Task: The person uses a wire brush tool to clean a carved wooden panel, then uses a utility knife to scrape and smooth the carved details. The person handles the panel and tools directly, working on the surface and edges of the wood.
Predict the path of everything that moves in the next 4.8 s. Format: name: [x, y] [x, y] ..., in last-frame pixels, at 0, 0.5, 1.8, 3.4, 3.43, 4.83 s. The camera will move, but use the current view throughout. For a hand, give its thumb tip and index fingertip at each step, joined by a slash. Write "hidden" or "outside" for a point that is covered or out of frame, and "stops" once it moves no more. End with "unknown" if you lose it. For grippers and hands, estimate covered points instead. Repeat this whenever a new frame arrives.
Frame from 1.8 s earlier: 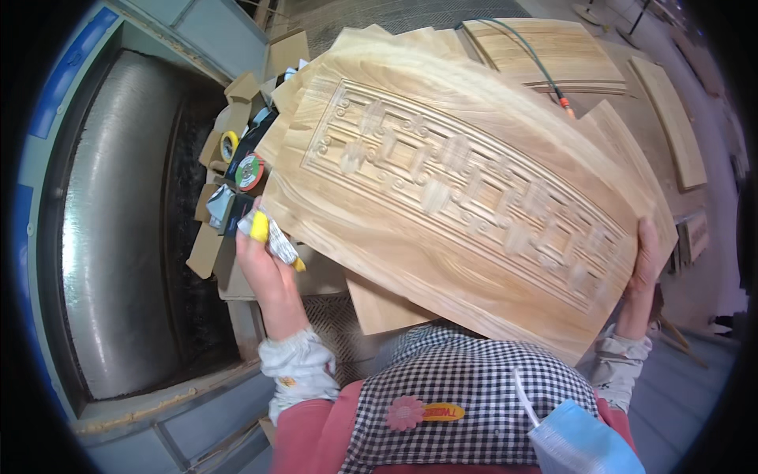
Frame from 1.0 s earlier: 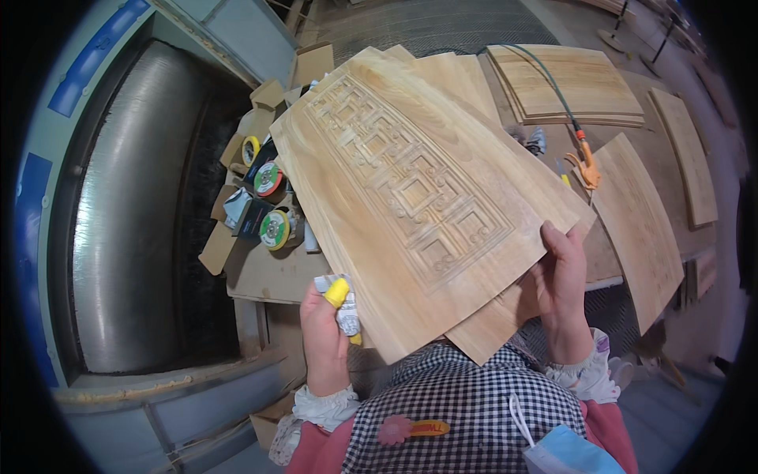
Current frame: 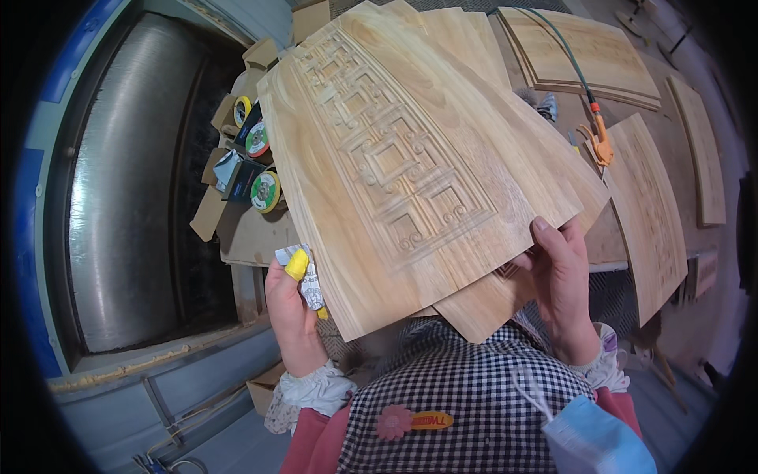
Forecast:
folded piece of sandpaper: [303, 275] [303, 273] [409, 183] [372, 223] [376, 214] [377, 153]
left hand: [295, 254]/[297, 245] [297, 253]/[299, 241] [400, 190]/[400, 182] [377, 225]/[371, 220] [378, 224]/[372, 220] [370, 161]/[370, 156]
right hand: [539, 221]/[535, 195] [538, 217]/[534, 196] [500, 189]/[526, 155] stops

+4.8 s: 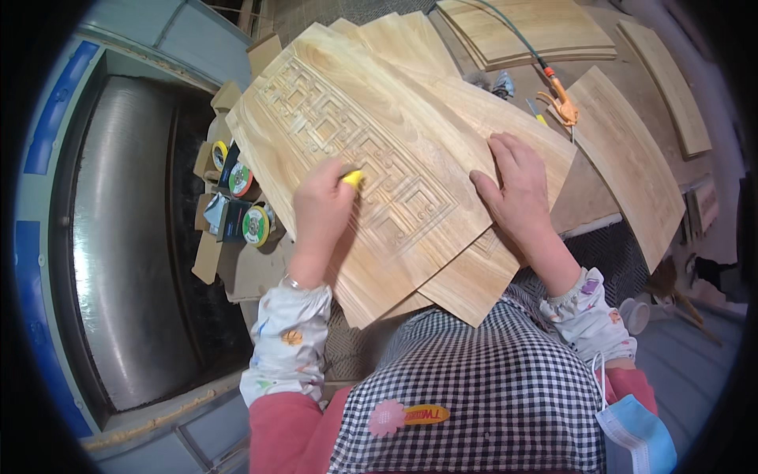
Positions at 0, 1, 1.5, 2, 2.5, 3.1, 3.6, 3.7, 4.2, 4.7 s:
carved wooden panel: [349, 148] [349, 148] [349, 148] [349, 148] [349, 148] [349, 148] [349, 148] [349, 148] [355, 166] [470, 176]
folded piece of sandpaper: [351, 169] [337, 165] [350, 183] [366, 207] [394, 193] [354, 221] [319, 209] [292, 250] hidden hidden
left hand: [345, 178]/[345, 173] [332, 165]/[331, 161] [334, 182]/[339, 175] [359, 216]/[359, 209] [392, 199]/[386, 194] [355, 227]/[351, 224] [323, 223]/[318, 213] [304, 251]/[298, 239] [334, 318]/[329, 314] [490, 329]/[490, 330]
right hand: [477, 176]/[493, 141] [453, 181]/[475, 147] [459, 179]/[485, 143] [469, 182]/[495, 138] [468, 184]/[493, 141] [468, 181]/[492, 139] [465, 187]/[491, 145] [461, 188]/[489, 147] [464, 225]/[495, 192] [547, 224]/[525, 215]

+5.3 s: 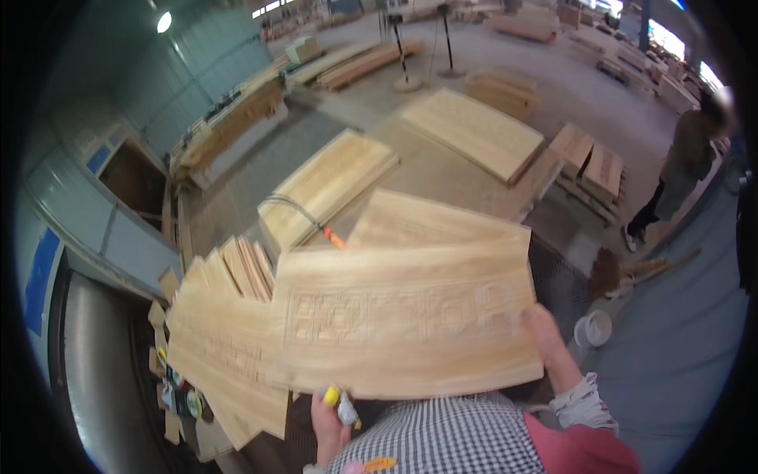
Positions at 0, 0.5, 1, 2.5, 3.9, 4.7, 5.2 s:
carved wooden panel: [403, 318] [482, 285] [436, 260] [430, 242] stops
folded piece of sandpaper: [343, 406] [422, 325] [394, 366] [382, 355] [382, 370] [381, 385] [385, 386]
yellow-handled scraping knife: [356, 423] [420, 348] [392, 387] [380, 387] [351, 348] [347, 358] [346, 359]
left hand: [334, 386]/[333, 385] [421, 312]/[423, 309] [395, 351]/[399, 349] [383, 345]/[384, 331] [361, 354]/[366, 345] [363, 363]/[364, 351] [364, 362]/[364, 354]
right hand: [521, 316]/[515, 311] [578, 328]/[571, 323] [529, 285]/[538, 282] [389, 345]/[383, 332] [375, 360]/[375, 348] [376, 367]/[380, 361] [377, 365]/[380, 361]

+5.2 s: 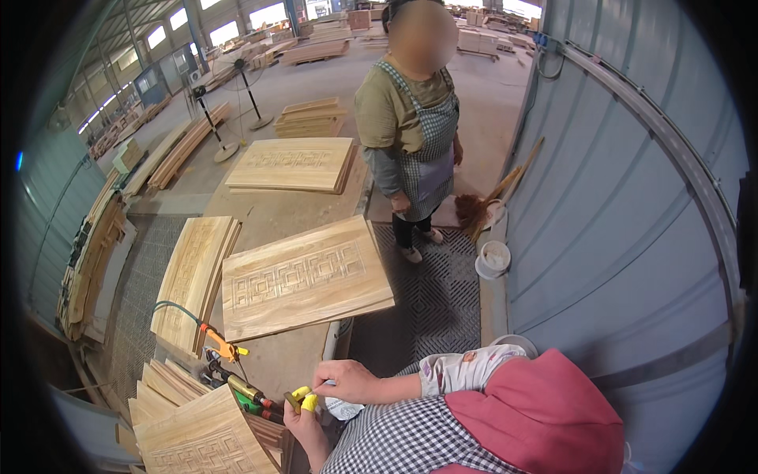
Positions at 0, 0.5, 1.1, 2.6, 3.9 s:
folded piece of sandpaper: [339, 404] [332, 404] [335, 400] [324, 377] [311, 381]
yellow-handled scraping knife: [293, 403] [286, 402] [293, 400] [318, 375] [310, 376]
left hand: [308, 397]/[304, 390] [301, 397]/[298, 395] [308, 396]/[305, 393] [314, 385]/[316, 378] [311, 385]/[309, 384]
right hand: [318, 391]/[319, 386] [317, 387]/[319, 384] [320, 388]/[323, 384] [329, 358]/[322, 356] [319, 368]/[306, 364]

